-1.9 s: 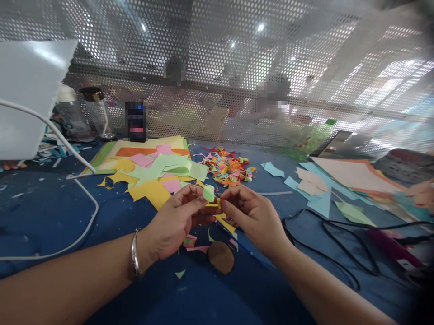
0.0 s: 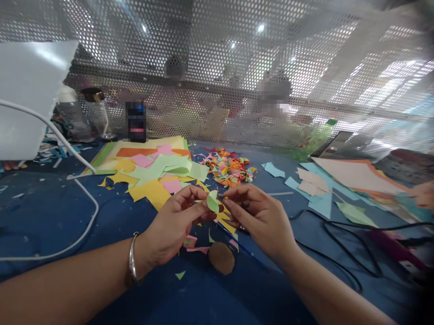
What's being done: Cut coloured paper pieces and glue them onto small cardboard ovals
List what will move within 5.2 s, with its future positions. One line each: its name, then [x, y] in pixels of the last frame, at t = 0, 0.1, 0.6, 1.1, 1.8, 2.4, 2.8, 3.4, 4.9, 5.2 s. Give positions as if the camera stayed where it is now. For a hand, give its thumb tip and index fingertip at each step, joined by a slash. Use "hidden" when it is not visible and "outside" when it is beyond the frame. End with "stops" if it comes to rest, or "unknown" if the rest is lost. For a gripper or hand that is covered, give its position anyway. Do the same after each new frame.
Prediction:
small green paper piece with yellow strip: [213, 202] [213, 203] [215, 207] [208, 196] [205, 192] [206, 190] [206, 189] [205, 191] [220, 206] [219, 207]
left hand: [215, 201]/[205, 201] [214, 201]/[205, 203] [213, 206]/[208, 207] [211, 199]/[203, 196] [207, 194]/[200, 196] [205, 193]/[199, 191] [203, 193]/[199, 191] [205, 195]/[198, 193] [214, 211]/[215, 214] [214, 210]/[214, 214]

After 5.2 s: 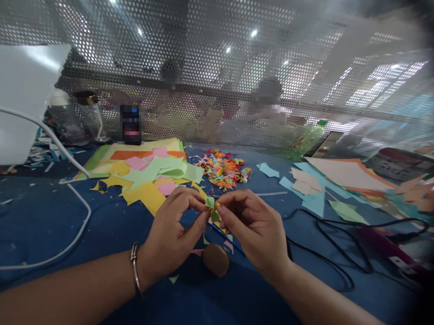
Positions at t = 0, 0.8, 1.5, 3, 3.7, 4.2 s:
small green paper piece with yellow strip: [212, 209] [208, 209] [210, 211] [211, 209] [210, 207] [204, 202]
left hand: [207, 212]/[206, 217] [201, 211]/[200, 216] [199, 214]/[201, 218] [202, 214]/[205, 220] [202, 211]/[205, 216] [198, 204]/[197, 209]

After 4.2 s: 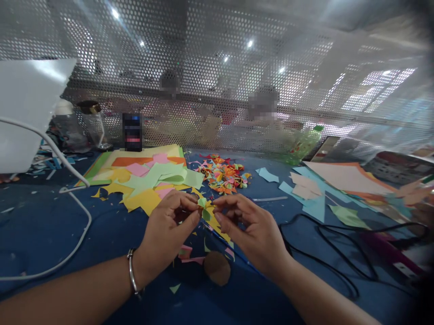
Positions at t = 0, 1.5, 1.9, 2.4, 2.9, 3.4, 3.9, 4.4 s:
small green paper piece with yellow strip: [204, 209] [240, 172] hidden hidden hidden hidden hidden hidden
left hand: [198, 211]/[197, 216] [189, 209]/[188, 211] [185, 205]/[183, 206] [188, 224]/[190, 223] [188, 255]/[189, 252] [184, 231]/[183, 234] [163, 201]/[167, 201] [139, 182]/[149, 173]
right hand: [217, 214]/[213, 207] [243, 174]/[243, 178] [244, 172]/[249, 176] [231, 200]/[233, 204] [230, 215]/[230, 219] [228, 223]/[232, 228] [237, 242]/[240, 245] [242, 232]/[244, 234]

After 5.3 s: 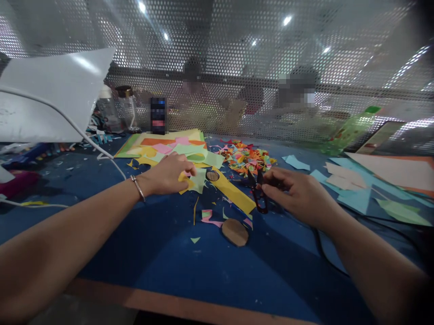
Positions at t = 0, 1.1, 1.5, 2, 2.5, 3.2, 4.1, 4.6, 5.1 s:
thin yellow paper strip: [195, 209] [209, 186] [231, 193] [229, 197] [231, 193] [234, 191] [234, 195] [235, 198] [236, 198]
dark-handled scissors: [257, 190] [247, 197] hidden hidden hidden hidden hidden hidden hidden
left hand: [186, 183]/[195, 178] [215, 178]/[208, 183] [232, 186]/[221, 182] [230, 188]/[223, 186] [237, 196]/[234, 199] [240, 206]/[236, 204] [233, 208]/[233, 210] [232, 208]/[228, 217] [233, 207]/[232, 209]
right hand: [264, 186]/[268, 191] [251, 199]/[252, 200] [238, 203]/[231, 194] [237, 202]/[230, 199] [239, 197]/[233, 198] [235, 196]/[234, 194] [236, 195]/[236, 198] [236, 198]/[237, 201] [238, 196]/[239, 201]

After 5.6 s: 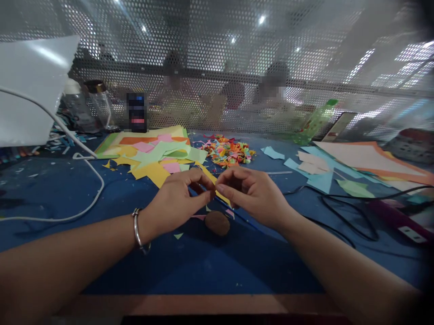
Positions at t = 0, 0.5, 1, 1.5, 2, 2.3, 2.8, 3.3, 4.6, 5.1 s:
thin yellow paper strip: [216, 189] [202, 186] [198, 178] [203, 186] [202, 186] [200, 181] [198, 183] [210, 191] [208, 193] [204, 197]
thin blue pen: [242, 217] [242, 217] [242, 217] [227, 206] [224, 207] [224, 208] [241, 165] [237, 163] [236, 165] [235, 173]
left hand: [215, 193]/[212, 194] [208, 181]/[200, 180] [203, 174]/[196, 174] [209, 181]/[200, 177] [208, 181]/[201, 178] [204, 176]/[198, 173] [204, 177]/[196, 175] [215, 187]/[206, 183] [214, 181]/[206, 194] [212, 186]/[204, 195]
right hand: [216, 187]/[217, 191] [237, 166]/[240, 169] [233, 193]/[236, 197] [233, 211]/[231, 213] [237, 214]/[230, 212] [238, 216]/[231, 212] [238, 181]/[240, 179] [235, 163]/[242, 163] [234, 167]/[240, 165] [228, 170]/[236, 188]

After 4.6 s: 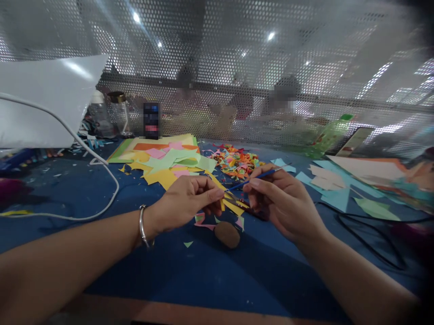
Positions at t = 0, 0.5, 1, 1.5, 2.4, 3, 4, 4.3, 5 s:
thin yellow paper strip: [222, 203] [218, 206] [219, 208] [215, 197] [217, 203] [214, 202] [217, 204] stops
thin blue pen: [256, 179] [256, 186] [261, 190] [262, 190] [269, 193] [262, 204] [263, 203] [265, 203] [267, 197]
left hand: [229, 191]/[220, 203] [226, 196]/[218, 205] [230, 204]/[217, 203] [229, 209]/[222, 195] [226, 191]/[215, 189] [222, 208]/[214, 201] [222, 204]/[215, 196] [223, 201]/[217, 196] [222, 199]/[214, 197]
right hand: [249, 179]/[254, 177] [242, 182]/[249, 200] [240, 188]/[247, 204] [243, 189]/[247, 202] [245, 191]/[248, 206] [234, 200]/[240, 214] [234, 200]/[239, 212] [234, 199]/[241, 213] [237, 194]/[245, 210]

